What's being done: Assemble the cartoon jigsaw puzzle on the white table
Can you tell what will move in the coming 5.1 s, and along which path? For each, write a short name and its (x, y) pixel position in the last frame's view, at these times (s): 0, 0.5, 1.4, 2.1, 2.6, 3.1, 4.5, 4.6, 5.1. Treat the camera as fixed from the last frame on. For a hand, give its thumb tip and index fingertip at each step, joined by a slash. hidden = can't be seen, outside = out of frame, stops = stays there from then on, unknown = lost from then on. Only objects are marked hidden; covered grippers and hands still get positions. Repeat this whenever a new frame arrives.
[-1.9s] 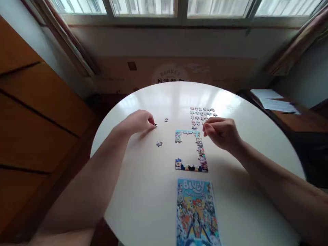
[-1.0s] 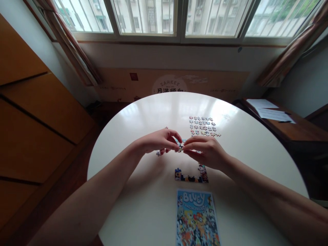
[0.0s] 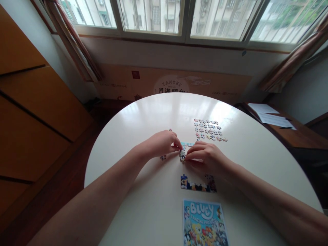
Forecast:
left hand: (180, 150)/(182, 152) (179, 152)/(182, 154) (180, 151)/(183, 154) (183, 155)/(182, 154) (184, 154)/(183, 152) (161, 140)/(160, 142) (170, 132)/(170, 132) stops
right hand: (188, 161)/(185, 163) (188, 162)/(185, 163) (187, 160)/(184, 161) (198, 150)/(194, 151) (196, 153)/(193, 156) (199, 148)/(197, 150) (197, 147)/(194, 150) stops

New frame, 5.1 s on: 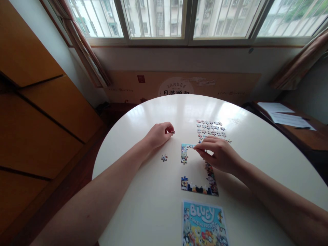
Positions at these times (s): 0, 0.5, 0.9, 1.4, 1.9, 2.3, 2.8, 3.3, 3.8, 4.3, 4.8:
reddish patterned jigsaw piece: (173, 133) (186, 149) (187, 156) (188, 158) (189, 159) (190, 159) (191, 160) (187, 166) stops
left hand: (172, 134)/(173, 134) (185, 153)/(186, 150) (187, 156)/(186, 155) (187, 158)/(186, 158) (187, 160)/(189, 158) (188, 159)/(189, 157) (188, 158)/(189, 156) (182, 153)/(188, 155) (184, 161)/(188, 164) stops
right hand: (198, 150)/(195, 152) (195, 155)/(191, 154) (193, 160)/(190, 160) (192, 161)/(190, 162) (194, 162)/(192, 162) (195, 160)/(194, 161) (195, 160)/(194, 162) (192, 167)/(191, 169) (191, 165)/(190, 167) (192, 166)/(189, 168) (192, 168)/(190, 173)

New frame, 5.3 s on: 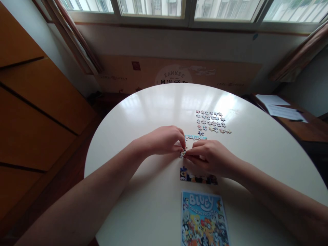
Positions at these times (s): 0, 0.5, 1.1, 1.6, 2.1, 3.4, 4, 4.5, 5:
blue and multicolored jigsaw piece: (163, 150) (163, 150) (163, 150) (178, 156) (180, 159) (168, 159) stops
left hand: (183, 151)/(185, 153) (157, 145)/(158, 144) (157, 151)/(157, 152) (170, 157)/(174, 158) (175, 160)/(178, 161) (173, 149)/(184, 158) (171, 150)/(182, 159) (171, 149)/(185, 157) (179, 144)/(188, 152)
right hand: (191, 158)/(185, 161) (192, 152)/(189, 155) (195, 149)/(190, 152) (189, 159)/(184, 160) (186, 162)/(183, 163) (191, 158)/(188, 161) (189, 156)/(188, 160) (191, 158)/(190, 161) (194, 153)/(192, 156)

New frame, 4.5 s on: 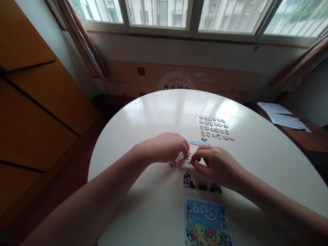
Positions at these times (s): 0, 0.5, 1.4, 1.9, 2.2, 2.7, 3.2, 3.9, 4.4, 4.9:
reddish patterned jigsaw piece: (189, 161) (193, 158) (190, 152) (190, 165) (189, 166) (189, 168) (189, 170) (189, 164) (190, 163) hidden
left hand: (175, 154)/(189, 162) (184, 149)/(192, 158) (187, 151)/(192, 150) (188, 165)/(188, 161) (186, 165)/(189, 163) (173, 151)/(175, 152) (169, 158)/(165, 158) (178, 156)/(174, 156) (187, 150)/(190, 154) (184, 153)/(185, 151)
right hand: (195, 163)/(194, 166) (198, 159)/(196, 162) (200, 154)/(196, 155) (196, 168)/(192, 170) (195, 168)/(192, 171) (195, 171)/(194, 174) (195, 173)/(194, 176) (196, 166)/(194, 168) (199, 164)/(197, 166) (194, 159)/(192, 161)

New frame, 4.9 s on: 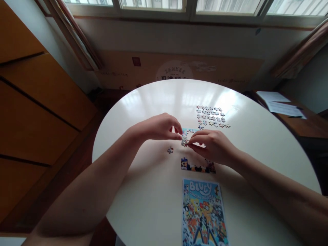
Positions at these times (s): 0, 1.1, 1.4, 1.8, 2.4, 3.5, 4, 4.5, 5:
white and black patterned jigsaw piece: (184, 143) (184, 143) (184, 143) (184, 143) (184, 143) (171, 144) stops
left hand: (181, 140)/(182, 138) (182, 136)/(184, 138) (180, 139)/(183, 140) (180, 145)/(183, 144) (183, 143)/(181, 147) (166, 132)/(165, 136) (168, 135)/(165, 136) (168, 133)/(165, 135) (170, 142)/(172, 143)
right hand: (190, 145)/(188, 147) (193, 142)/(192, 144) (195, 139)/(190, 140) (192, 142)/(183, 143) (191, 142)/(183, 144) (191, 141)/(184, 142) (205, 129)/(196, 131) (206, 132)/(196, 135) (205, 133)/(195, 135)

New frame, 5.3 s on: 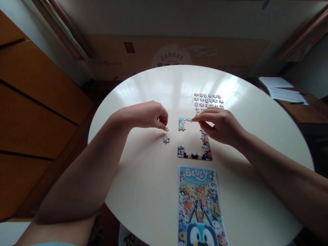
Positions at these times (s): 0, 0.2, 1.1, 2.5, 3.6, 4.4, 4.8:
white and black patterned jigsaw piece: (167, 130) (166, 130) (164, 132) (171, 127) (185, 125) (182, 131) (179, 132)
left hand: (163, 129)/(162, 129) (158, 128)/(157, 128) (159, 126)/(161, 126) (167, 130)/(166, 129) (186, 128)/(186, 123) (176, 118)/(179, 118) (175, 122)/(178, 120)
right hand: (200, 121)/(191, 124) (200, 121)/(191, 124) (200, 122)/(191, 124) (197, 126)/(188, 128) (189, 130)/(185, 131) (187, 133)/(184, 135) (185, 133)/(181, 136)

